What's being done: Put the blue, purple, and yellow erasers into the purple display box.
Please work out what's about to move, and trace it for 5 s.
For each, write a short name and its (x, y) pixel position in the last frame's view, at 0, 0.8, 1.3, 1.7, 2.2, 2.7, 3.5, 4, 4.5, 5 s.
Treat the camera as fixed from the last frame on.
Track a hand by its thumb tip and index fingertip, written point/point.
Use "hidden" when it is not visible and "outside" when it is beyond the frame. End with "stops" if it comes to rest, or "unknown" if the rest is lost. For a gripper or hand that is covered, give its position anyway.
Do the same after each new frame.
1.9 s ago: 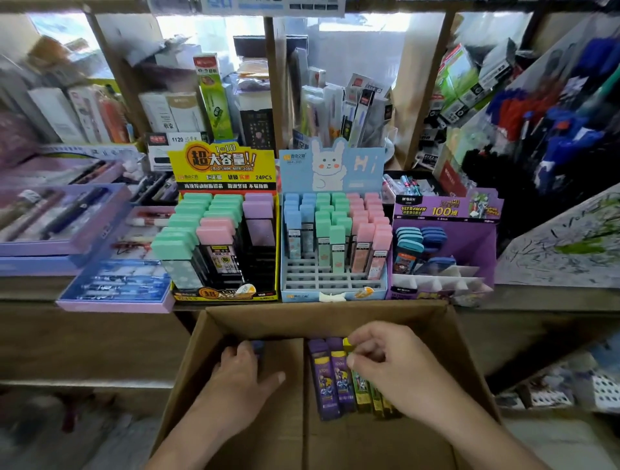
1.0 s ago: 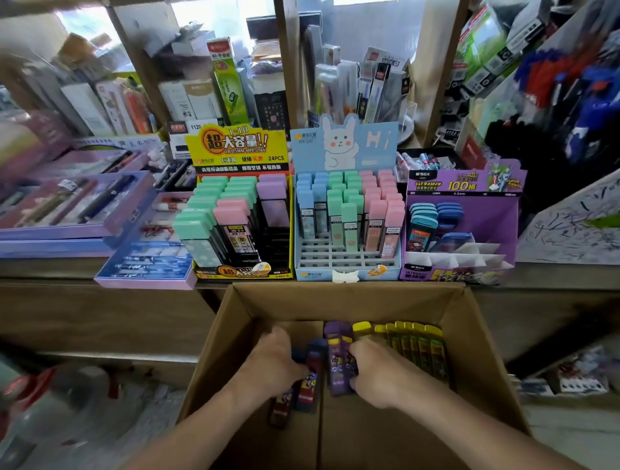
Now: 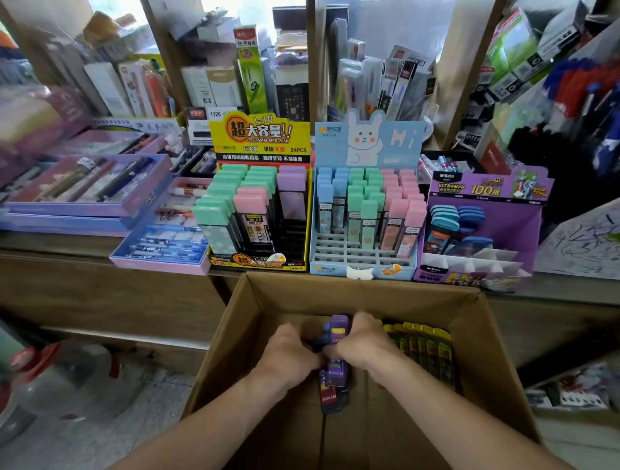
purple eraser case: (337, 353) (351, 373) (351, 368) (361, 345) (396, 314) (427, 299) (462, 270) (485, 258) (536, 216) (504, 221)
purple eraser case: hidden hidden hidden hidden (372, 280) (392, 273) (376, 272) (372, 270) stops
purple eraser case: hidden hidden hidden hidden hidden (378, 273) (364, 274) (360, 273) stops
blue eraser case with red label: (327, 381) (337, 381) (354, 347) (370, 316) (394, 268) (408, 279) (403, 284) (401, 285) stops
blue eraser case with red label: hidden hidden hidden hidden (383, 269) (385, 274) (388, 284) (385, 284) stops
left hand: (325, 360)/(322, 342) (343, 356)/(333, 339) (342, 347)/(348, 349) (369, 315)/(387, 348) (399, 283)/(413, 304) (420, 310)/(426, 302) (404, 288)/(406, 283) (398, 283)/(400, 279) (396, 285)/(399, 282) (396, 286)/(396, 284)
right hand: (320, 349)/(341, 328) (334, 367)/(349, 357) (336, 365)/(350, 353) (350, 343)/(349, 328) (384, 312)/(398, 281) (424, 288)/(414, 284) (467, 272)/(456, 269) (491, 260)/(484, 259) (546, 221)/(541, 210) (515, 224)/(512, 213)

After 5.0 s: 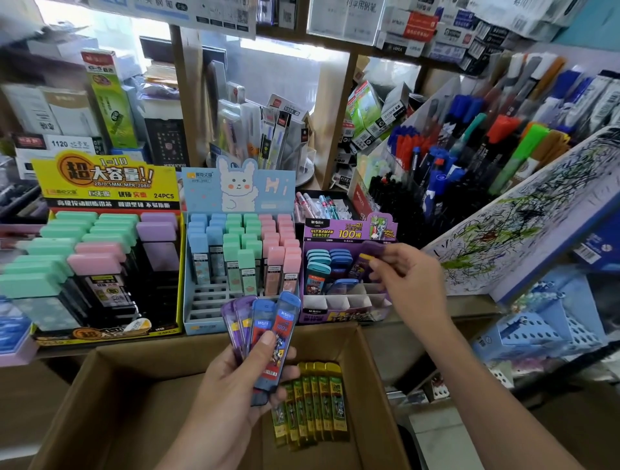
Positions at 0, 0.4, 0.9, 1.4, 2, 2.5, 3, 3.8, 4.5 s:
purple eraser case: (246, 330) (246, 331) (244, 331) (248, 334) (245, 337) (246, 336) (250, 334) (257, 334) (259, 342)
blue eraser case with red label: (278, 341) (278, 342) (279, 343) (289, 350) (348, 307) (353, 272) (347, 270) (339, 279) (339, 279)
blue eraser case with red label: (262, 342) (262, 342) (260, 344) (264, 350) (259, 359) (259, 359) (263, 358) (273, 355) (287, 361)
left hand: (274, 342)/(277, 334) (274, 342)/(278, 334) (277, 346)/(283, 334) (288, 351)/(290, 342) (267, 340)/(283, 354) (264, 343)/(283, 348) (267, 341)/(283, 346) (277, 345)/(289, 343) (288, 357)/(291, 348)
right hand: (375, 261)/(371, 253) (365, 260)/(370, 281) (373, 268)/(373, 277) (312, 319)/(309, 320) (364, 297)/(359, 291) (370, 268)/(369, 258) (364, 264)/(358, 254) (350, 275)/(352, 276) (297, 338)/(294, 341)

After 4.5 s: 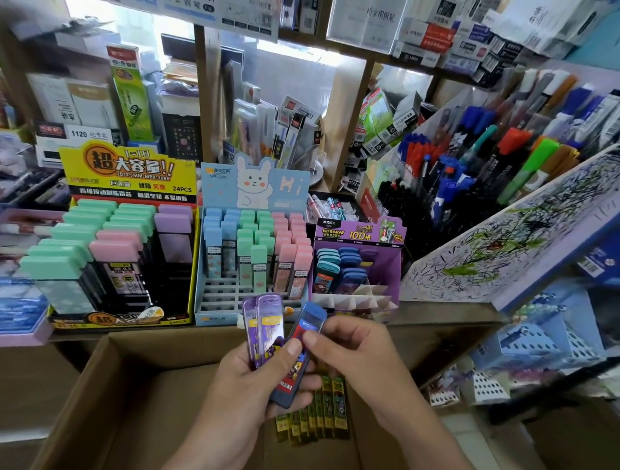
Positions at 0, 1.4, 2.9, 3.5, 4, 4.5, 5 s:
purple eraser case: (271, 334) (271, 342) (303, 336) (399, 271) (375, 264) (371, 268) (370, 272)
purple eraser case: (254, 334) (252, 333) (266, 341) (264, 346) (262, 347) (261, 346) (263, 338)
blue eraser case with red label: (297, 355) (355, 273) (350, 280) stops
left hand: (299, 350)/(301, 342) (280, 337)/(292, 344) (293, 348)/(300, 341) (277, 339)/(294, 347) (276, 340)/(291, 346) (266, 331)/(287, 347) (271, 320)/(286, 332)
right hand: (308, 332)/(303, 336) (361, 274)/(358, 267) (308, 325)/(308, 331) (404, 274)/(402, 268) (380, 266)/(377, 264) (369, 270)/(376, 278) (366, 322)/(366, 315)

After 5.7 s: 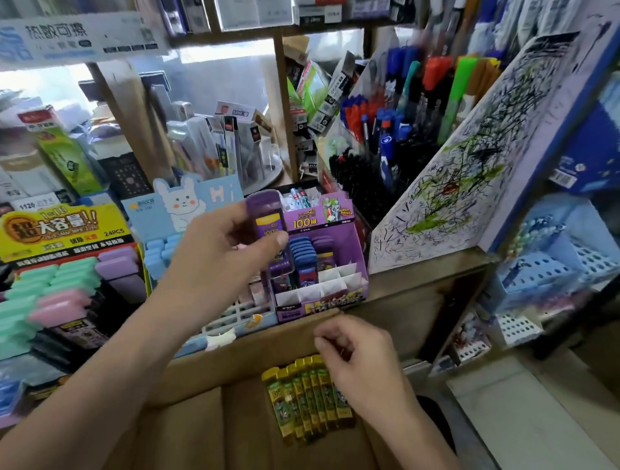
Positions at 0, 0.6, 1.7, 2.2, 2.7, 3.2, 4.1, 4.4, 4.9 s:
purple eraser case: (271, 233) (323, 234) (322, 254) stops
yellow eraser case: (341, 397) (341, 397) (341, 397) (341, 397) (341, 397) (319, 386) (292, 400) stops
yellow eraser case: (328, 392) (328, 392) (328, 392) (328, 392) (328, 392) (315, 393) (288, 401) stops
yellow eraser case: (319, 394) (319, 394) (319, 394) (319, 394) (319, 394) (308, 397) (282, 404) stops
yellow eraser case: (310, 397) (310, 397) (310, 397) (310, 397) (310, 397) (299, 402) (276, 406) stops
bunch of yellow eraser cases: (290, 401) (290, 401) (290, 401) (290, 401) (290, 401) (279, 409) (262, 408) stops
left hand: (285, 237)/(290, 223) (335, 233)/(330, 211) (327, 236)/(327, 235) (302, 237)/(318, 231) (260, 396)/(252, 373) (263, 422)/(261, 391) (267, 421)/(259, 401) (266, 412)/(255, 397) (266, 411)/(265, 400)
right hand: (317, 342)/(312, 334) (326, 333)/(322, 325) (327, 335)/(322, 328) (326, 335)/(321, 328) (306, 367)/(304, 350) (300, 398)/(297, 380) (291, 401)/(277, 395) (284, 400)/(278, 395) (281, 412)/(277, 399)

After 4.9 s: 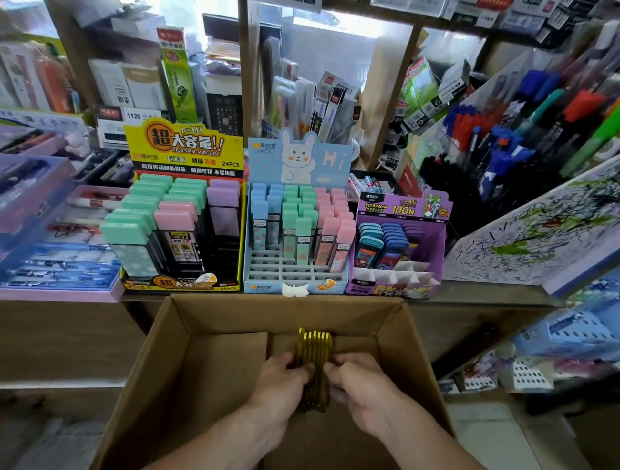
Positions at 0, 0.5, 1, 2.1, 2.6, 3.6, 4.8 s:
yellow eraser case: (327, 369) (322, 359) (325, 345) (418, 276) (453, 236) (432, 231) (440, 225)
yellow eraser case: (323, 369) (317, 359) (317, 345) (360, 295) (351, 300) (348, 304) (371, 310)
yellow eraser case: (319, 369) (313, 359) (312, 345) (346, 284) (338, 286) (336, 289) (356, 296)
yellow eraser case: (314, 369) (309, 359) (306, 345) (336, 284) (330, 286) (328, 289) (346, 291)
bunch of yellow eraser cases: (305, 366) (302, 356) (297, 347) (327, 292) (320, 294) (317, 298) (333, 302)
left hand: (314, 367)/(311, 357) (313, 353)/(311, 345) (332, 343)/(323, 332) (373, 297)/(373, 293) (362, 301)/(356, 293) (357, 303)/(352, 298) (366, 304)/(372, 303)
right hand: (324, 372)/(320, 361) (318, 362)/(318, 346) (322, 351)/(315, 335) (430, 274)/(427, 261) (458, 240)/(462, 231) (433, 239)/(446, 223) (380, 273)/(382, 267)

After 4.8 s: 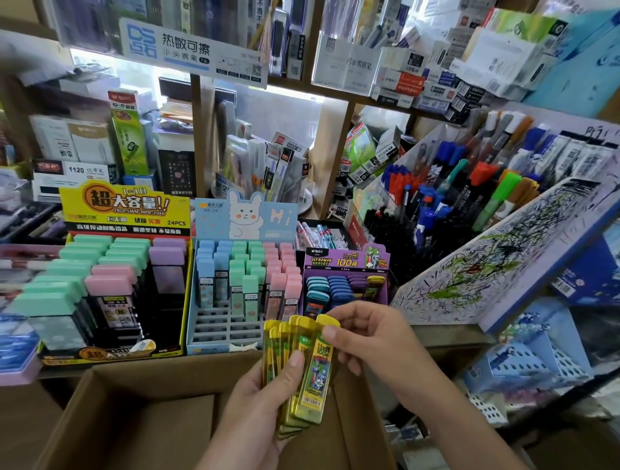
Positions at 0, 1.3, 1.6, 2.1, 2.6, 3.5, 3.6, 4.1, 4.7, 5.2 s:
yellow eraser case: (317, 368) (374, 290) stops
yellow eraser case: (303, 354) (283, 370) (286, 368) (296, 367) (309, 374) (384, 286) (381, 289) (371, 297) (374, 292) (374, 292)
yellow eraser case: (293, 349) (273, 353) (277, 351) (285, 358) (297, 361) (283, 367) (284, 367) (285, 365) (304, 368) (353, 329)
bunch of yellow eraser cases: (278, 363) (260, 364) (262, 363) (268, 367) (276, 373) (263, 368) (263, 368) (265, 370) (280, 380) (273, 381)
left hand: (307, 365)/(315, 362) (290, 382)/(290, 361) (295, 384)/(298, 363) (299, 377)/(302, 360) (305, 377)/(310, 367) (289, 372)/(292, 358) (289, 372)/(293, 358) (288, 374)/(296, 359) (305, 376)/(311, 367) (291, 360)/(303, 363)
right hand: (322, 331)/(325, 324) (383, 283)/(384, 273) (383, 289)/(384, 279) (359, 300)/(356, 294) (318, 334)/(318, 322) (399, 279)/(396, 267) (394, 281)/(390, 269) (386, 291)/(385, 287) (319, 323)/(315, 313) (373, 304)/(370, 301)

